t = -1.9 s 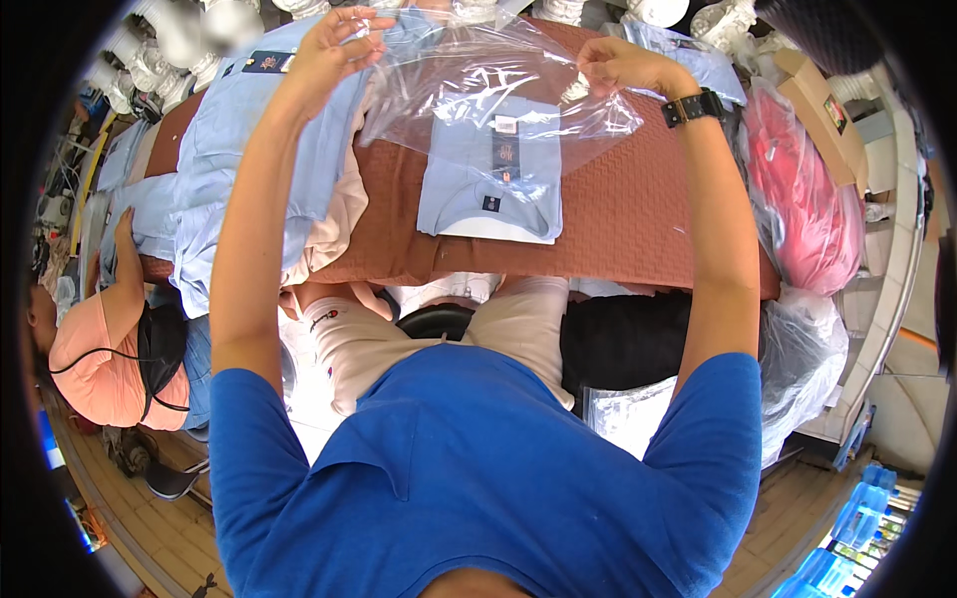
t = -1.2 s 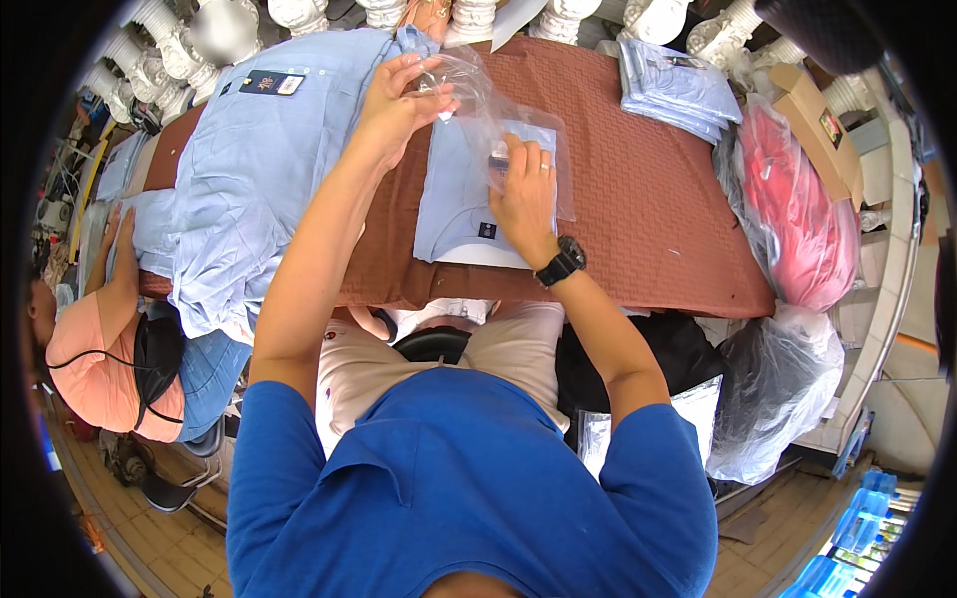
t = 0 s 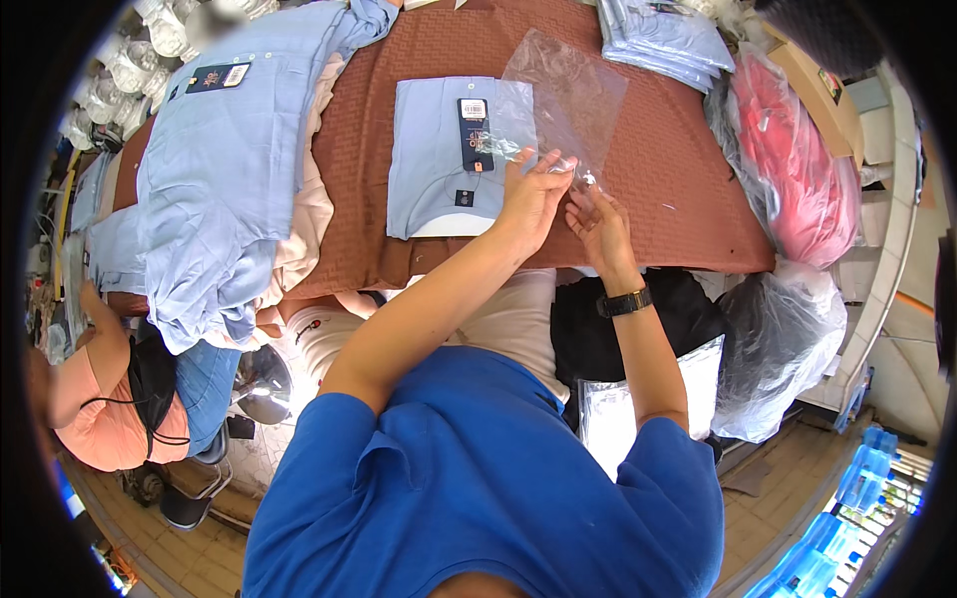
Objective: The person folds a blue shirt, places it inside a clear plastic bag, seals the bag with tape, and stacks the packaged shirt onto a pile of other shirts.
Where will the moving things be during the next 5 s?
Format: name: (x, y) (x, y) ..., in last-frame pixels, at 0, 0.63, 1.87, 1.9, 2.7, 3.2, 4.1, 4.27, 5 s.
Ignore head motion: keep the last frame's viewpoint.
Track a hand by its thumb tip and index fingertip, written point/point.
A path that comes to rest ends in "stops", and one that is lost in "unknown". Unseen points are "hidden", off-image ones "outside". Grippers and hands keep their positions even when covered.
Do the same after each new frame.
clear plastic bag: (559, 108) (591, 128) stops
left hand: (568, 173)/(528, 148) (412, 117)/(400, 98) (462, 114)/(466, 86) (465, 117)/(469, 89) (429, 226)/(424, 202) (436, 210)/(453, 188) (451, 227)/(452, 208) (439, 214)/(423, 187) (413, 218)/(393, 179)
right hand: (591, 189)/(594, 193) (665, 179)/(678, 180) (486, 108)/(482, 93) (483, 112)/(480, 97) (507, 225)/(494, 208) (485, 230)/(478, 214) (491, 227)/(490, 203) (497, 231)/(496, 197) (502, 227)/(501, 211)

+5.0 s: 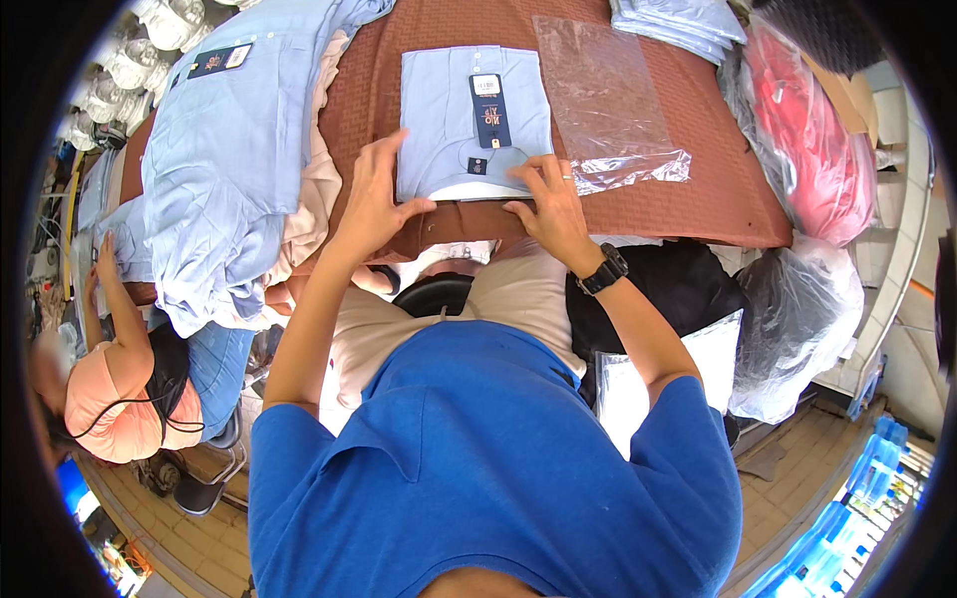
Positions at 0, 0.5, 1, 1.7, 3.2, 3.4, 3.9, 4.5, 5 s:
clear plastic bag: (604, 103) (604, 103) (604, 103) (604, 103) (620, 54) (615, 61) outside outside outside
left hand: (424, 188)/(403, 148) (425, 212)/(423, 191) (515, 232)/(525, 192) (521, 195)/(520, 172) (625, 85)/(653, 81) (574, 22)/(609, 14) outside (414, 38)/(461, 10) (414, 25)/(461, 1)
right hand: (517, 195)/(516, 178) (564, 192)/(557, 173) (559, 205)/(549, 182) (682, 160)/(704, 144) (684, 38)/(685, 29) (674, 36)/(692, 24) (485, 17)/(499, 2) (465, 64)/(474, 39) (489, 31)/(542, 2)

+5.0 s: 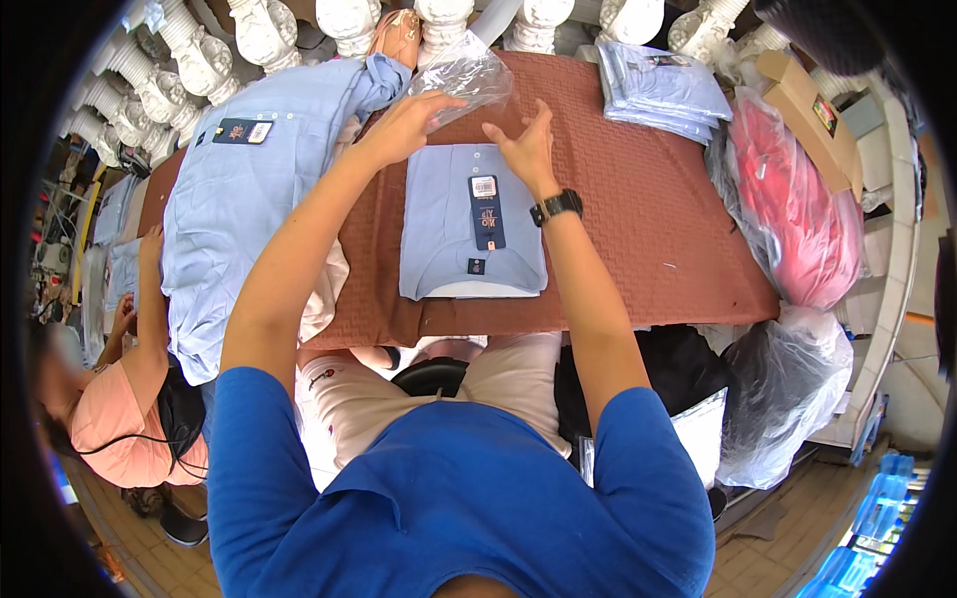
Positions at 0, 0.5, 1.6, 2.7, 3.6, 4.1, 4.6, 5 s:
folded light blue shirt with tag: (473, 220) (476, 219) (476, 221) (478, 254) stops
clear plastic bag: (465, 84) (471, 93) (466, 103) (470, 93) (455, 110) (456, 122) (468, 126) (483, 133)
left hand: (422, 123)/(465, 101) (421, 132)/(465, 110) (432, 134)/(464, 112) (417, 134)/(466, 110) (419, 160)/(460, 134) (412, 178)/(441, 156) (433, 203)/(462, 181) (453, 220)/(481, 199)
right hand: (490, 130)/(540, 99) (515, 132)/(552, 118) (521, 259)/(521, 253) (479, 353)/(483, 362) (475, 129)/(482, 122) (491, 135)/(508, 133) (514, 156)/(527, 154) (528, 170)/(533, 171)

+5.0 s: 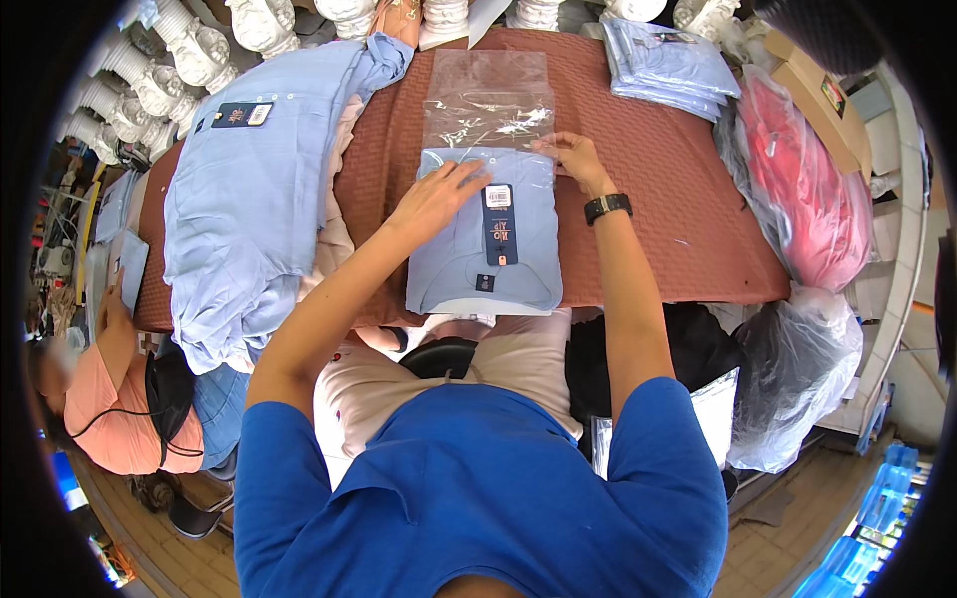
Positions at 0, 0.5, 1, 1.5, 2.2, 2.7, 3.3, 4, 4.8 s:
left hand: (459, 194)/(488, 173) (467, 183)/(502, 163) (472, 182)/(514, 167) (463, 195)/(510, 181) (471, 209)/(504, 196) (400, 187)/(407, 151) (424, 177)/(419, 176) (435, 155)/(435, 140) (445, 164)/(445, 156)
right hand: (535, 144)/(541, 146) (536, 163)/(534, 165) (536, 164)/(548, 146) (527, 178)/(533, 176) (528, 195)/(535, 192) (546, 190)/(556, 163) (542, 183)/(560, 169) stops

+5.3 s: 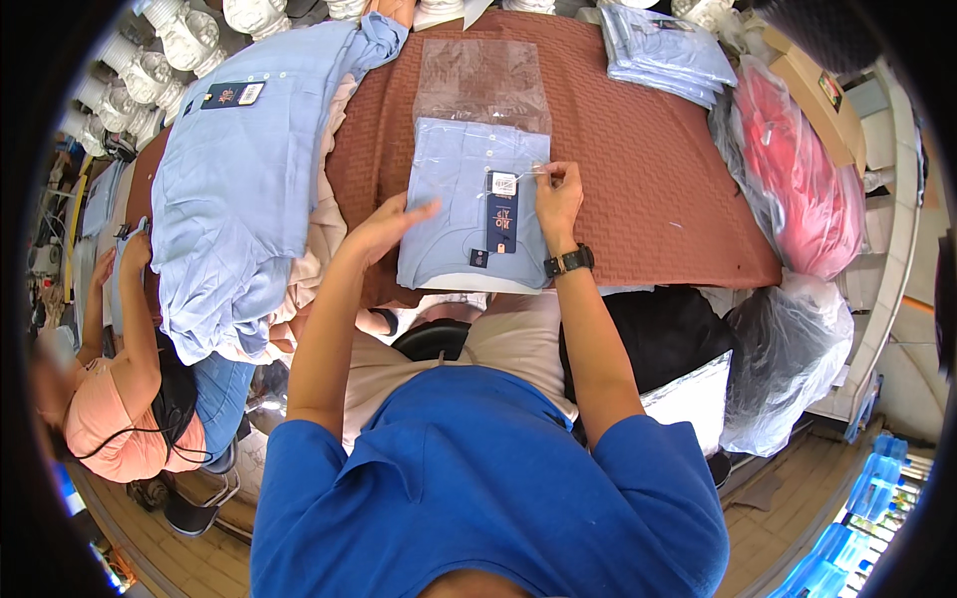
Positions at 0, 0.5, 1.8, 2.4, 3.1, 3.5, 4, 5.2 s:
folded light blue shirt with tag: (477, 203) (481, 206) (474, 200) (478, 198) (477, 191) (484, 165) (487, 158) (483, 147)
clear plastic bag: (481, 100) (489, 103) (489, 103) (496, 102) (495, 100) (503, 96) (504, 91) (503, 87)
left hand: (438, 199)/(439, 191) (443, 246)/(440, 240) (477, 244)/(474, 231) (476, 240)/(469, 228) (480, 234)/(472, 221) (490, 202)/(476, 186) (493, 197)/(477, 179) (482, 180)/(463, 164)
right hand: (539, 167)/(550, 170) (530, 227)/(549, 218) (524, 223)/(527, 178) (527, 175)/(521, 171) (520, 173)/(508, 166) (528, 168)/(515, 156) (469, 142)/(461, 123) (559, 148)/(557, 143)

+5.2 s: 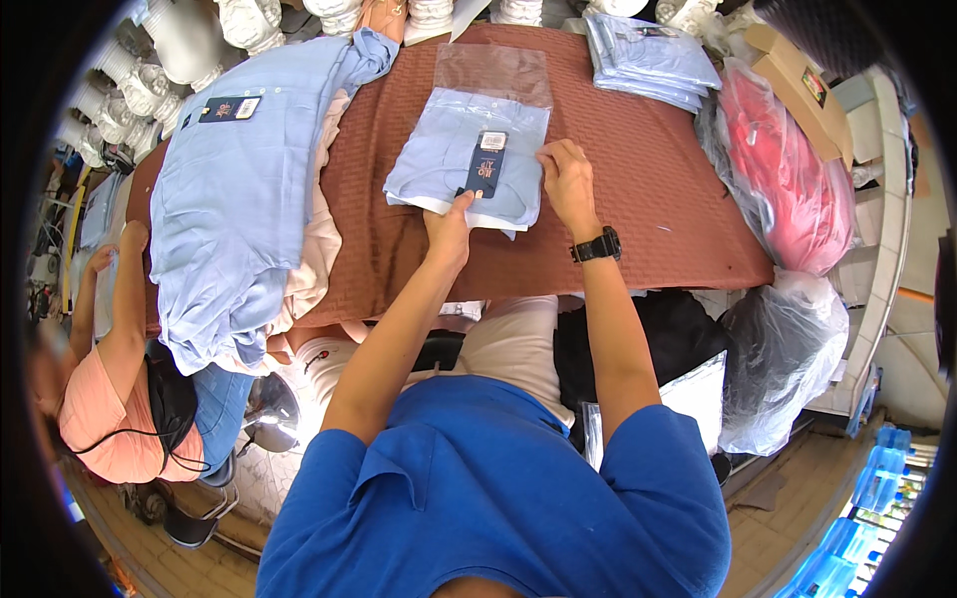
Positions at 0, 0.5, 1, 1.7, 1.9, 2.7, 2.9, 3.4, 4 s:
left hand: (471, 191)/(452, 176) (477, 182)/(460, 166) (458, 178)/(454, 169) (469, 188)/(452, 175) (469, 193)/(452, 178) (465, 195)/(452, 180) (466, 196)/(447, 176) (465, 186)/(440, 163) (467, 179)/(446, 165)
right hand: (545, 157)/(544, 152) (554, 160)/(554, 148) (527, 149)/(516, 135) (533, 167)/(523, 162) (545, 168)/(552, 159) (423, 142)/(422, 138) (422, 141)/(419, 138) (425, 161)/(419, 145) (514, 165)/(505, 160)

